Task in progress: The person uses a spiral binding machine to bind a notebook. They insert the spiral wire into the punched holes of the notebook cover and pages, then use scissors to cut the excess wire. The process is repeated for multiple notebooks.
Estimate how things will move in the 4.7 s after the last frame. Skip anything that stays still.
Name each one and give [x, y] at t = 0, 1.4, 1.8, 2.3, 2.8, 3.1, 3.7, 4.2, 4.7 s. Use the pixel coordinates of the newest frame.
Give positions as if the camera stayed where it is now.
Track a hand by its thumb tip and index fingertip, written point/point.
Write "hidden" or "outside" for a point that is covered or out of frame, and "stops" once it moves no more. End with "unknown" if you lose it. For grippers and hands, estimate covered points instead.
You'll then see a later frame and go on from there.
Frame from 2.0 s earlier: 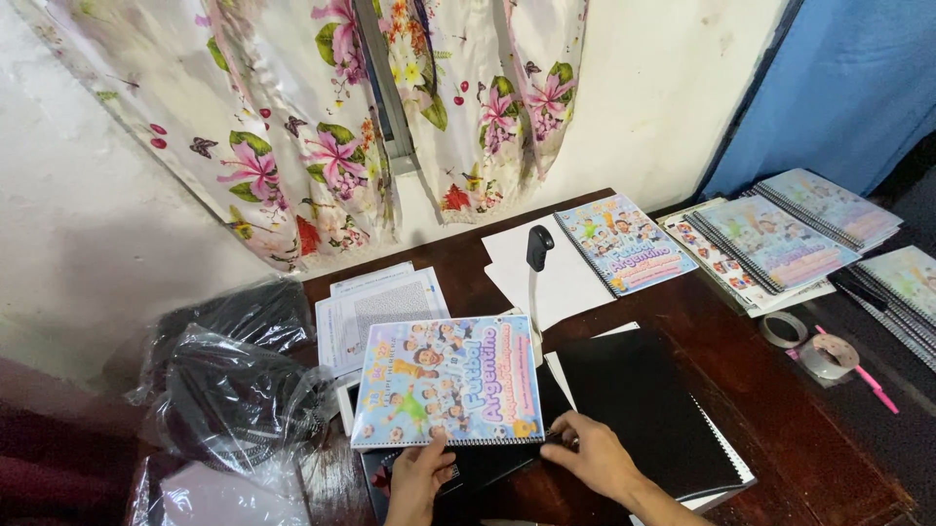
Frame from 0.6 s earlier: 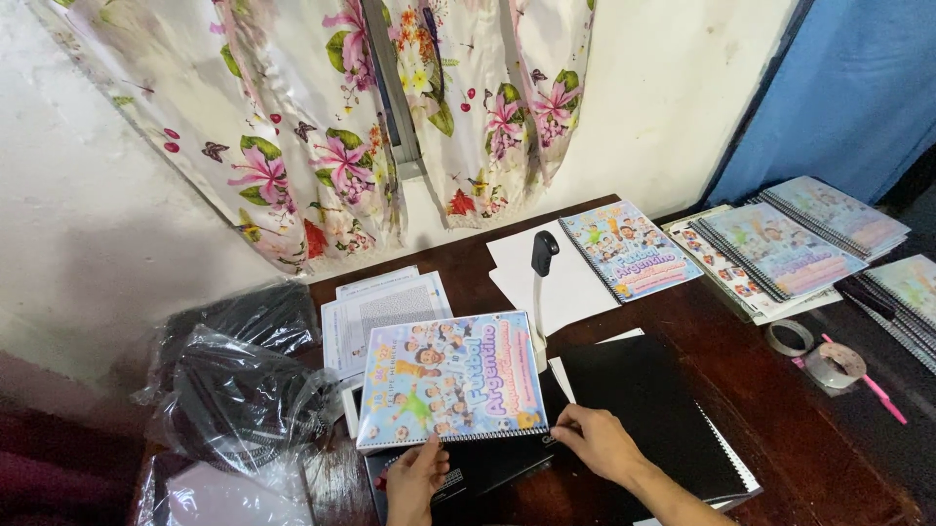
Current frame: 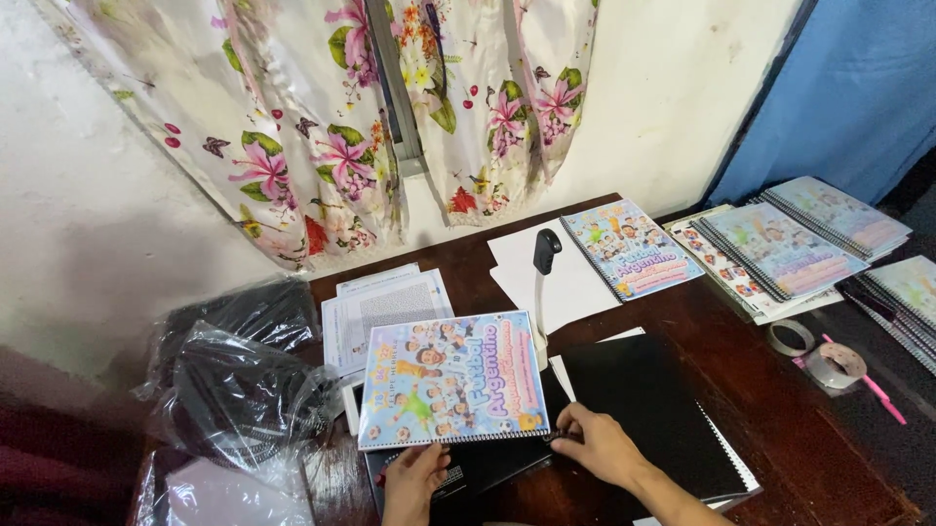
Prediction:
right hand: [556, 440]/[560, 427] [549, 451]/[561, 441] [553, 448]/[562, 439] [557, 438]/[565, 447] [566, 432]/[563, 423] [571, 435]/[569, 425] stops

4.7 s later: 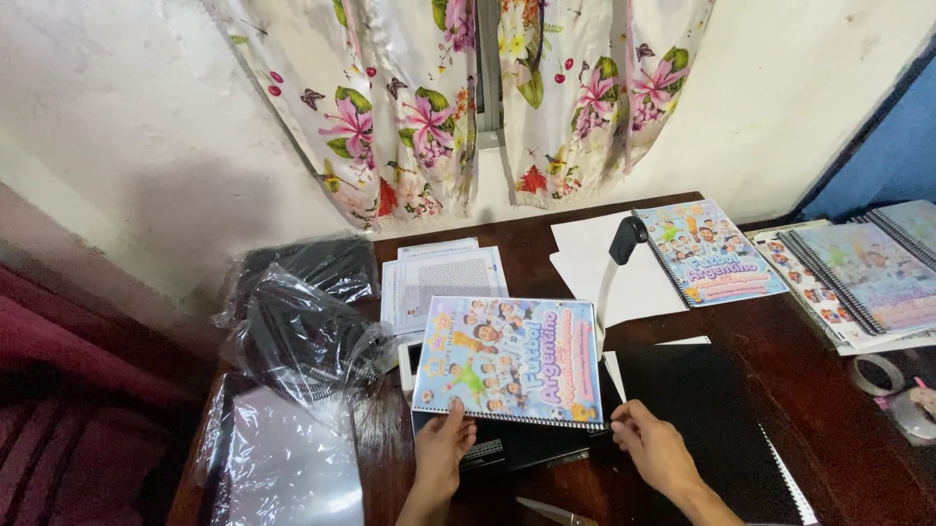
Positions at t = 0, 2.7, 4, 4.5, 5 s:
Futbol Argentino notebook: [509, 359] [532, 347] [500, 358] stops
black spiral binding coil: [512, 419] [535, 391] [495, 414] [496, 422] [499, 422]
left hand: [458, 406]/[464, 413] [479, 389]/[481, 391] [444, 397]/[449, 407] [441, 401]/[442, 406] [434, 403]/[437, 408]
right hand: [615, 429]/[615, 423] [620, 384]/[623, 381] [586, 433]/[593, 444] [590, 423]/[596, 423] [587, 425]/[597, 425]

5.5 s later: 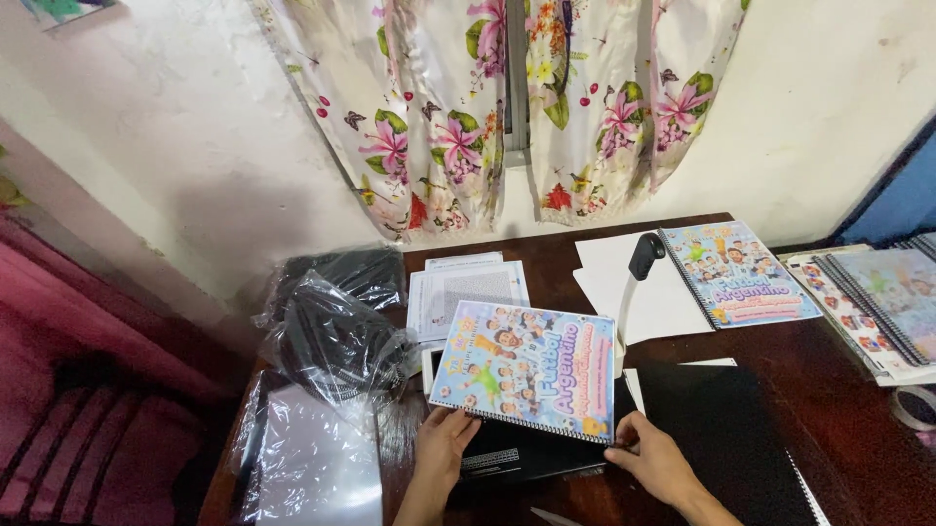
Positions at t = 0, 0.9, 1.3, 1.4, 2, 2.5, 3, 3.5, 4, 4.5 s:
right hand: [610, 443]/[621, 439] [611, 432]/[618, 436] [614, 435]/[620, 441] [612, 440]/[621, 444] [621, 441]/[631, 445] [626, 438]/[633, 446] [620, 446]/[629, 450] [631, 405]/[638, 433] [617, 411]/[625, 408] [617, 431]/[623, 418]

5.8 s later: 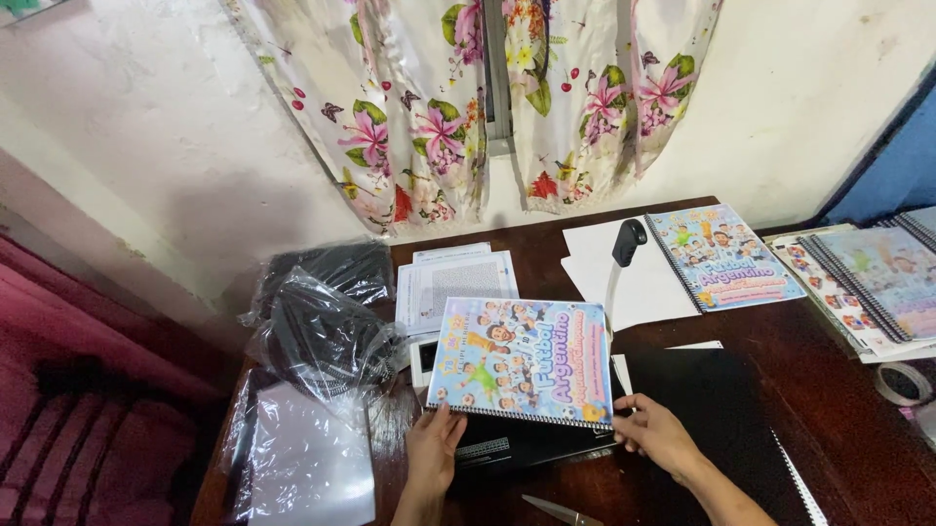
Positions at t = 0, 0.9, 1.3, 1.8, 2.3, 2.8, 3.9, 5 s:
Futbol Argentino notebook: [522, 359] [520, 368] [520, 371] [589, 457] [595, 473] [592, 484] [580, 490] [581, 489]
black spiral binding coil: [519, 416] [518, 427] [504, 422] [524, 411] [542, 435] [554, 429] [549, 462] [573, 462]
left hand: [442, 403]/[448, 409] [466, 405]/[467, 407] [469, 395]/[467, 388] [530, 427]/[525, 402] [543, 456]/[534, 411] [556, 453]/[548, 421] [579, 472]/[560, 450] [570, 462]/[560, 454]
right hand: [613, 422]/[613, 413] [614, 424]/[610, 422] [598, 444]/[609, 420] [556, 411]/[558, 389] [571, 438]/[578, 427] [581, 440]/[589, 427] [590, 463]/[599, 453] [592, 461]/[595, 449]

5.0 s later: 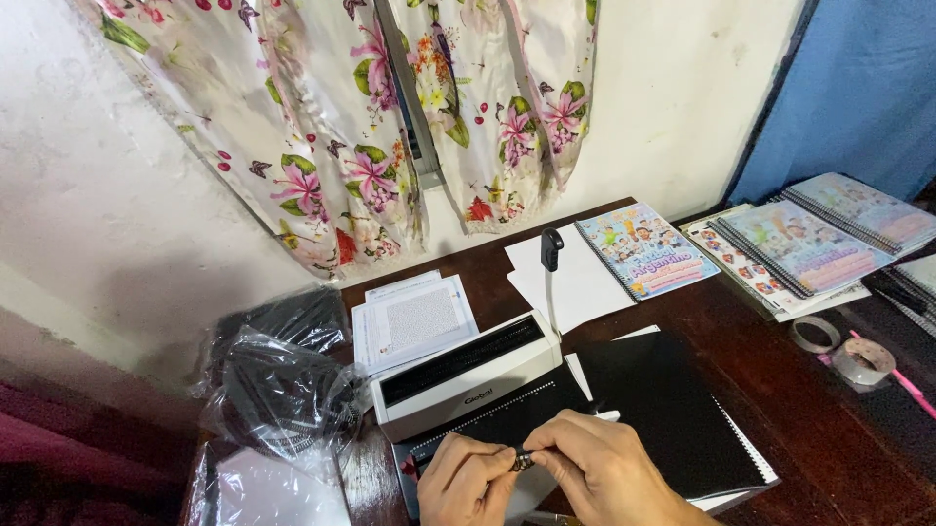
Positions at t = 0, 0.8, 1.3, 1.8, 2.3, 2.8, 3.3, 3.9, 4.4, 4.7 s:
Futbol Argentino notebook: [529, 487] [505, 364] [502, 363] [504, 367] [504, 368] [507, 368] [510, 368] [509, 368] [509, 374] [536, 380]
black spiral binding coil: [519, 462] [441, 378] [444, 379] [445, 381] [445, 385] [446, 386] [452, 388] [451, 386] [453, 395] [479, 408]
gold-handled scissors: [553, 519] [553, 519] [568, 510] [574, 523] [581, 516] [526, 521] [501, 493] [536, 508] [560, 514] [560, 514]
left hand: [519, 463]/[506, 457] [442, 401]/[434, 379] [460, 470]/[461, 443] [464, 479]/[458, 440] [470, 487]/[462, 442] [472, 491]/[464, 442] [481, 494]/[474, 446] [476, 502]/[471, 450] [481, 520]/[480, 459] [448, 507]/[452, 453]
right hand: [535, 457]/[535, 445] [553, 401]/[553, 385] outside/[639, 522] outside outside outside outside outside [564, 499]/[551, 469] [586, 433]/[558, 402]

